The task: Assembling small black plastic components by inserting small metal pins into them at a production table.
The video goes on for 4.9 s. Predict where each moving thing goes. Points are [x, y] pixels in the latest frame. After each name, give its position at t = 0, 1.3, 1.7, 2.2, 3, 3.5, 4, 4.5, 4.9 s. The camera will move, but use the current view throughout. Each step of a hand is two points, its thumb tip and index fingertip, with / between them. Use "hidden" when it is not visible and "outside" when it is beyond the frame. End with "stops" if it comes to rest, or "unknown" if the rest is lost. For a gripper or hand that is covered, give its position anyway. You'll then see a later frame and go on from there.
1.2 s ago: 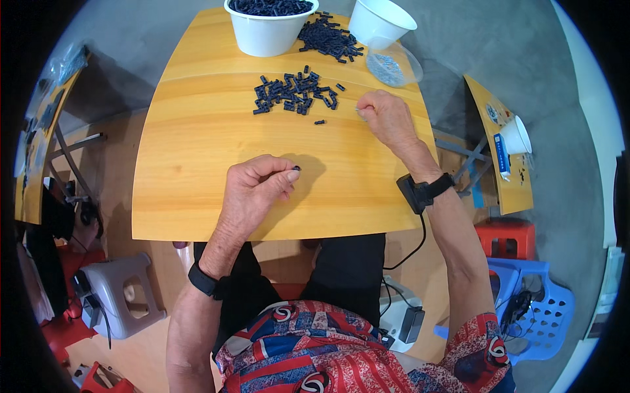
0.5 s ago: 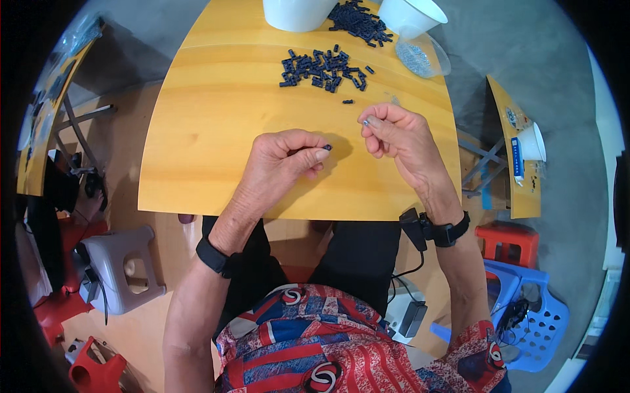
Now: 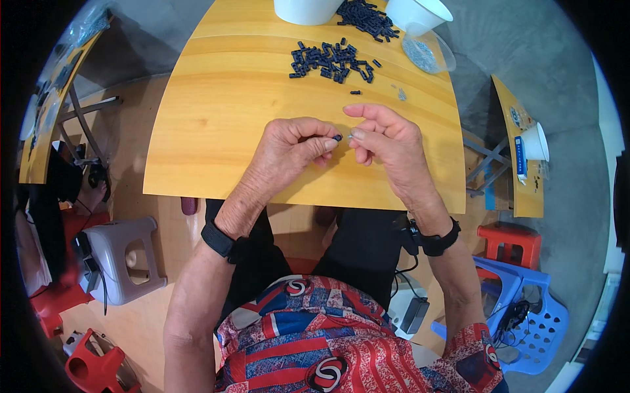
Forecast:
small black plastic insert: [355, 92] [355, 92] [355, 92] [355, 92] [355, 94] [343, 132] [340, 133] [337, 139] [336, 139]
right hand: [358, 133]/[349, 116] [353, 136]/[348, 126] [358, 145]/[354, 138] [347, 150]/[345, 150] [361, 98]/[363, 96] [353, 131]/[350, 128] [353, 131]/[350, 131] [351, 136]/[347, 137] [346, 137]/[342, 138]

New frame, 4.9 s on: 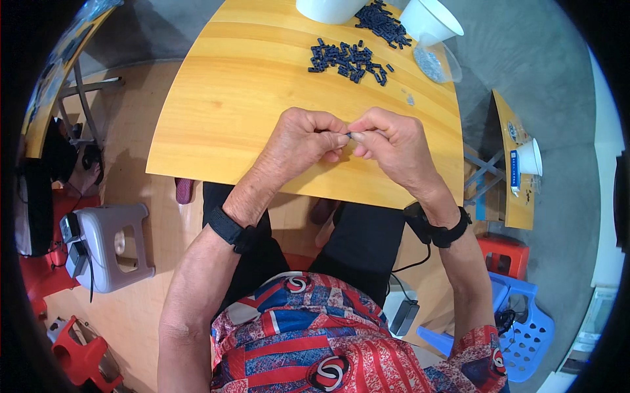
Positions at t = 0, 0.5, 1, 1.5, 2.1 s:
small black plastic insert: [350, 135] [353, 131] [354, 130] [356, 122] [355, 125]
right hand: [361, 133]/[357, 134] [362, 128]/[366, 129] [365, 130]/[363, 127] [370, 125]/[366, 120] [366, 123]/[365, 119]

